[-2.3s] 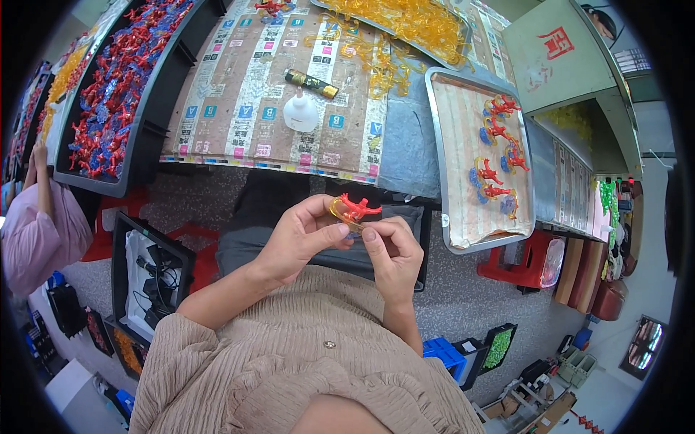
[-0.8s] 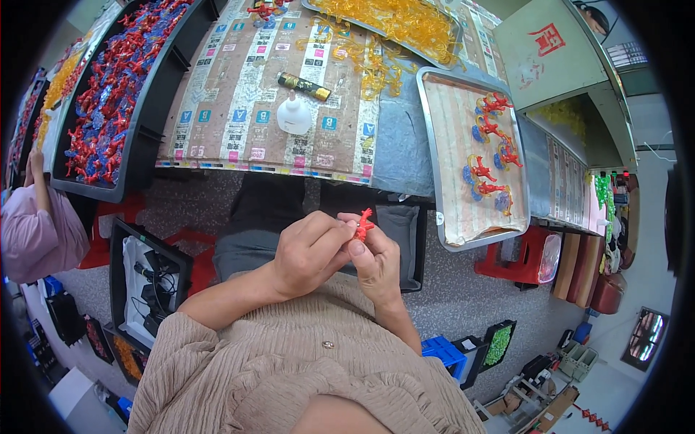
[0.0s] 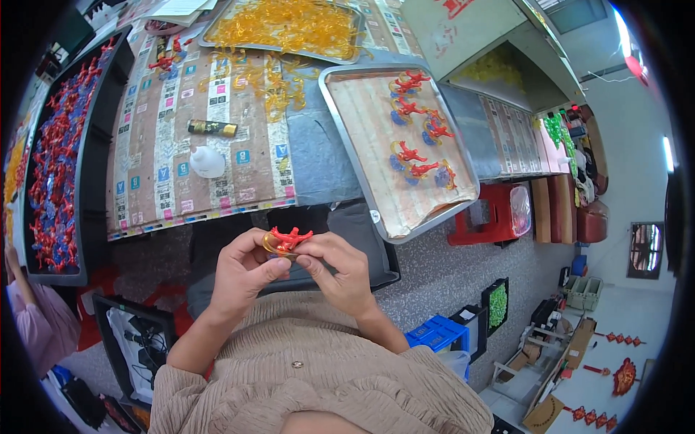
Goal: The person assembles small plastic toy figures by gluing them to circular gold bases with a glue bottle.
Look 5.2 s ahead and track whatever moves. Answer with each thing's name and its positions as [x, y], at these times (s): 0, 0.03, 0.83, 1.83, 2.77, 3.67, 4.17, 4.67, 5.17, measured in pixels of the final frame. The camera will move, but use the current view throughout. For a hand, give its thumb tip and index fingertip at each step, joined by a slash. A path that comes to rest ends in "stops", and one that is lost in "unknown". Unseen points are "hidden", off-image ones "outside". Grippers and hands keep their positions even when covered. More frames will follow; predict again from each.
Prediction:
red toy figure with blue base and gold ring: [287, 241] [288, 240] [413, 192] stops
red toy figure with blue base: hidden hidden hidden hidden [222, 230] [186, 213] [220, 212] stops
white glue bottle: [207, 163] [207, 163] [207, 163] [207, 163] [207, 163] [251, 188] [314, 220] [313, 225] [312, 226]
left hand: [291, 266]/[285, 241] [292, 267]/[288, 241] [87, 252]/[78, 235] [49, 207]/[46, 209] [222, 246]/[222, 220] [200, 232]/[195, 206] [234, 235]/[221, 204] stops
right hand: [301, 260]/[301, 248] [303, 261]/[302, 250] [441, 209]/[443, 199] [324, 260]/[321, 252] [225, 248]/[222, 202] [245, 201]/[248, 164] [288, 236]/[315, 204] [291, 238]/[314, 208] [290, 240]/[315, 210]

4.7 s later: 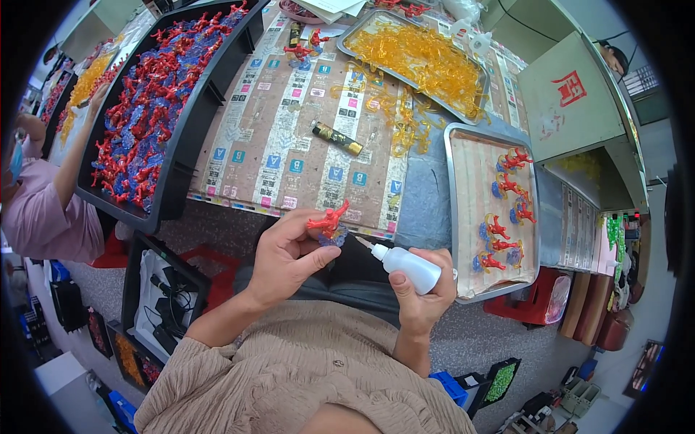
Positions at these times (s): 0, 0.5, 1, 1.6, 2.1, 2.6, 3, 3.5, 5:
red toy figure with blue base: [329, 224] [329, 223] [329, 221] [340, 231] [341, 232] [335, 232] [334, 234] [325, 230] [327, 220]
white glue bottle: [410, 268] [409, 269] [412, 270] [407, 275] [408, 276] [411, 280] [404, 278] [397, 212] [335, 164]
left hand: [334, 252]/[332, 217] [333, 252]/[332, 220] [334, 250]/[335, 221] [338, 253]/[340, 233] [339, 253]/[336, 234] [336, 257]/[330, 230] [334, 260]/[327, 236] [317, 250]/[321, 229] [304, 234]/[325, 223]
right hand: [387, 272]/[413, 252] [386, 274]/[413, 253] [388, 273]/[416, 255] [380, 280]/[409, 259] [380, 279]/[411, 260] [384, 283]/[417, 263] [378, 282]/[410, 263] [376, 214]/[401, 201] [396, 207]/[391, 197]

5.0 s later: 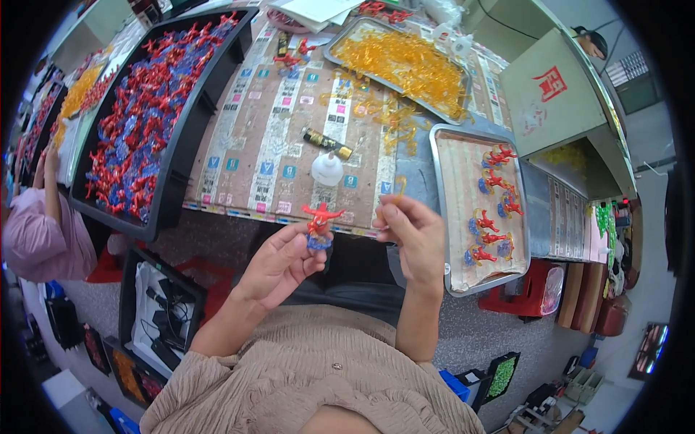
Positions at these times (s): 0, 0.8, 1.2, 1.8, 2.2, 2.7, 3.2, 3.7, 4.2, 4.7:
red toy figure with blue base: [320, 224] [340, 240] [342, 241] [345, 246] [346, 247] [350, 254] [351, 255] [352, 257] [348, 257] [345, 256]
translucent gold plastic ring: [383, 210] [355, 232] [343, 247] [342, 250] [340, 250] [339, 257] [341, 258] [343, 261] [340, 261] [336, 258]
left hand: [299, 238]/[319, 226] [333, 262]/[337, 238] [334, 263]/[340, 245] [337, 266]/[343, 251] [342, 270]/[347, 252] [345, 275]/[350, 260] [347, 281]/[351, 260] [347, 285]/[352, 266] [345, 283]/[348, 265] [341, 282]/[343, 264]
right hand: [386, 207]/[381, 198] [358, 260]/[361, 241] [359, 261]/[357, 246] [360, 264]/[359, 252] [360, 264]/[359, 252] [361, 271]/[361, 260] [359, 274]/[363, 263] [359, 275]/[362, 267] [355, 275]/[359, 266] [351, 271]/[356, 265]

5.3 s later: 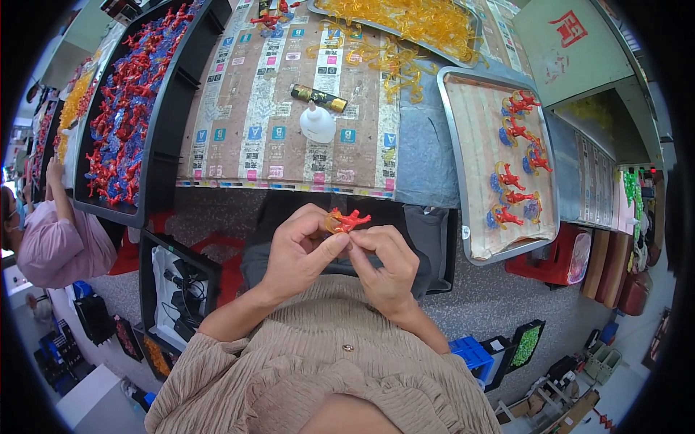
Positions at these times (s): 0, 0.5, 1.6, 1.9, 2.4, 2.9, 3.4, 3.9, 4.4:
red toy figure with blue base: [346, 222] [354, 221] [374, 212] [374, 214] [374, 217] [372, 216] [373, 216] [352, 198] [363, 206]
translucent gold plastic ring: [333, 225] [350, 228] hidden hidden hidden hidden hidden [340, 197] [348, 203]
left hand: [346, 241]/[345, 232] [348, 240]/[340, 227] [350, 234]/[352, 222] [347, 235]/[355, 218] [345, 238]/[358, 222] [343, 239]/[357, 221] [344, 239]/[348, 229] [347, 215]/[344, 204] [353, 211]/[362, 210]
right hand: [351, 244]/[357, 237] [349, 235]/[358, 229] [369, 233]/[359, 199] [375, 240]/[355, 198] [384, 244]/[354, 201] [382, 243]/[352, 201] [381, 242]/[352, 200] [367, 227]/[357, 211] [371, 227]/[368, 225]

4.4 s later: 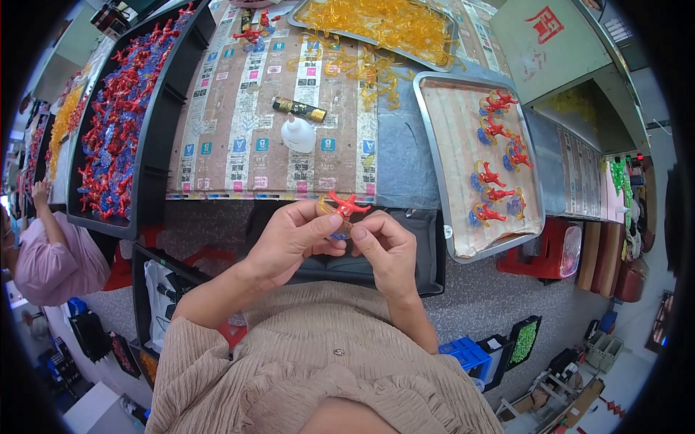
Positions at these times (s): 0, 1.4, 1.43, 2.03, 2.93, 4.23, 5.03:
red toy figure with blue base: [345, 212] [348, 224] [348, 225] [333, 224] [290, 211] [318, 215] [313, 215]
white glue bottle: [299, 135] [299, 135] [299, 135] [299, 135] [299, 135] [384, 253] [403, 241]
translucent gold plastic ring: [330, 209] [338, 234] [337, 234] [322, 231] [283, 219] [310, 224] [303, 223]
left hand: [335, 216]/[345, 215] [341, 248]/[352, 220] [341, 249]/[351, 221] [329, 242]/[340, 226] [292, 225]/[297, 208] [318, 234]/[321, 219] [314, 235]/[319, 217]
right hand: [354, 232]/[351, 230] [362, 239]/[369, 231] [361, 240]/[369, 232] [346, 244]/[350, 233] [310, 154]/[324, 119] [355, 270]/[387, 237] [371, 260]/[407, 228]

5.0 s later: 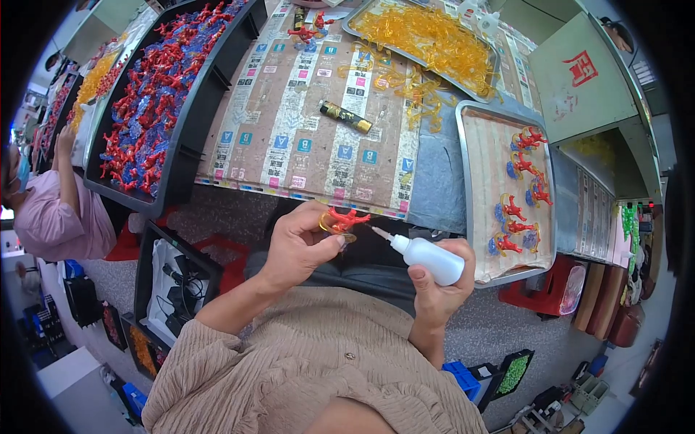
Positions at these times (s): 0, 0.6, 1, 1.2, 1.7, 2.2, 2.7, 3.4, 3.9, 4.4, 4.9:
red toy figure with blue base: [344, 221] [341, 224] [343, 222] [348, 217] [374, 226] [372, 227] [368, 232] [373, 236] [495, 242] [485, 280] [492, 279]
white glue bottle: [431, 259] [399, 188] [392, 167] stops
translucent gold plastic ring: [333, 228] [332, 230] [335, 227] [340, 226] [377, 236] [383, 233] [380, 239] [382, 240] [484, 249] [484, 285] hidden
left hand: [343, 241]/[351, 224] [341, 241]/[344, 227] [344, 240]/[347, 223] [353, 239]/[354, 217] [367, 251]/[365, 219] [370, 231]/[376, 220] [370, 236]/[372, 231] [367, 243]/[371, 234] [345, 237]/[355, 229] [139, 143]/[143, 131] [138, 134]/[138, 118]
right hand: [398, 273]/[435, 247] [389, 199]/[408, 177] [382, 177]/[400, 156] [389, 215]/[415, 193] [368, 249]/[384, 241] [390, 241]/[394, 235] [386, 244]/[392, 236] [391, 245]/[399, 240] [503, 255]/[509, 251] [499, 272]/[503, 264] [489, 242]/[489, 236]

